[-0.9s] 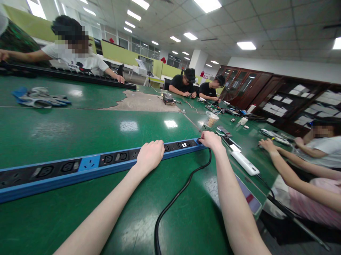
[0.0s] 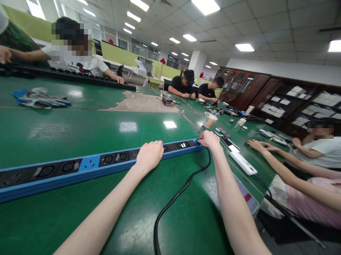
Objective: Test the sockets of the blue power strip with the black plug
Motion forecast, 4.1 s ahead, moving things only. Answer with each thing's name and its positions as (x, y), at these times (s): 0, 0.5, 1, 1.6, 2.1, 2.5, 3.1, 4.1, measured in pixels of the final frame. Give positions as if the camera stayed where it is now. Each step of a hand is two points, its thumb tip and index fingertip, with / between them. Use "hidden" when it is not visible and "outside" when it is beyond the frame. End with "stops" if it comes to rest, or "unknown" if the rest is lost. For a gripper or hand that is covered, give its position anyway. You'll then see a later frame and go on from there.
black plug with cord: (200, 142) (201, 142) (205, 131) (206, 136) (206, 140) (207, 137) (205, 138) (205, 139)
left hand: (163, 146)/(161, 149) (164, 146)/(162, 149) (164, 146)/(162, 149) (167, 147)/(167, 147) (187, 166)/(189, 165) (178, 142)/(180, 140) (169, 149)/(165, 147) (169, 148)/(165, 147)
right hand: (200, 141)/(202, 139) (200, 141)/(202, 139) (205, 131)/(209, 133) (207, 132)/(207, 133) (208, 137)/(206, 137) (206, 136)/(210, 137) (204, 133)/(208, 137) (203, 136)/(207, 138)

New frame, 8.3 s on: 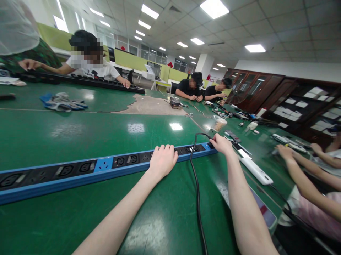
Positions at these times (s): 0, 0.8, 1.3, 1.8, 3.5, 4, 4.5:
right hand: (211, 140)/(215, 140) (211, 139)/(215, 140) (212, 139)/(215, 140) (211, 141)/(214, 141) (221, 138)/(217, 141) unknown

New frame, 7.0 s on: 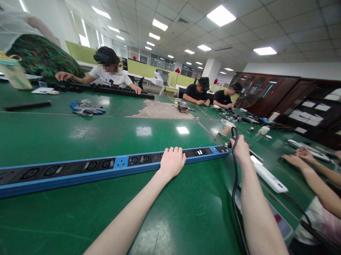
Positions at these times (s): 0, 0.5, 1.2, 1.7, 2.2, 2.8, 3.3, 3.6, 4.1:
black plug with cord: (232, 143) (228, 141) (227, 143) (227, 144) (224, 145) stops
right hand: (232, 140)/(237, 138) (227, 141)/(228, 139) (227, 141)/(228, 138) (226, 144)/(229, 143) (224, 144)/(225, 142) (224, 146)/(226, 143) (224, 146)/(226, 143) stops

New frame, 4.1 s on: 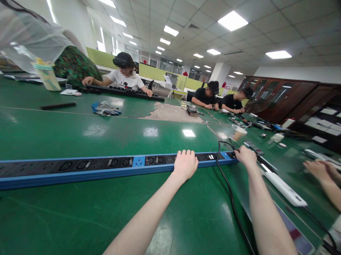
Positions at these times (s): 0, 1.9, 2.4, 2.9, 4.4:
black plug with cord: (236, 153) (201, 147) (156, 162) (130, 164) outside
right hand: (236, 151)/(240, 152) (203, 152)/(203, 146) (163, 164)/(160, 159) (125, 158)/(133, 160) outside

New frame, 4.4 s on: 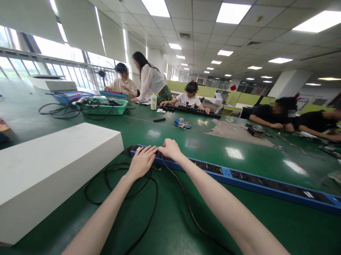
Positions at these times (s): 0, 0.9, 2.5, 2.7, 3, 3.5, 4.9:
black plug with cord: (161, 153) (159, 159) (158, 155) (158, 155) (158, 154) (158, 155) (179, 147)
right hand: (160, 148)/(164, 148) (161, 150)/(163, 148) (159, 151)/(164, 146) (160, 151)/(163, 147) (161, 149)/(162, 147) (162, 149)/(162, 147) (178, 144)/(180, 144)

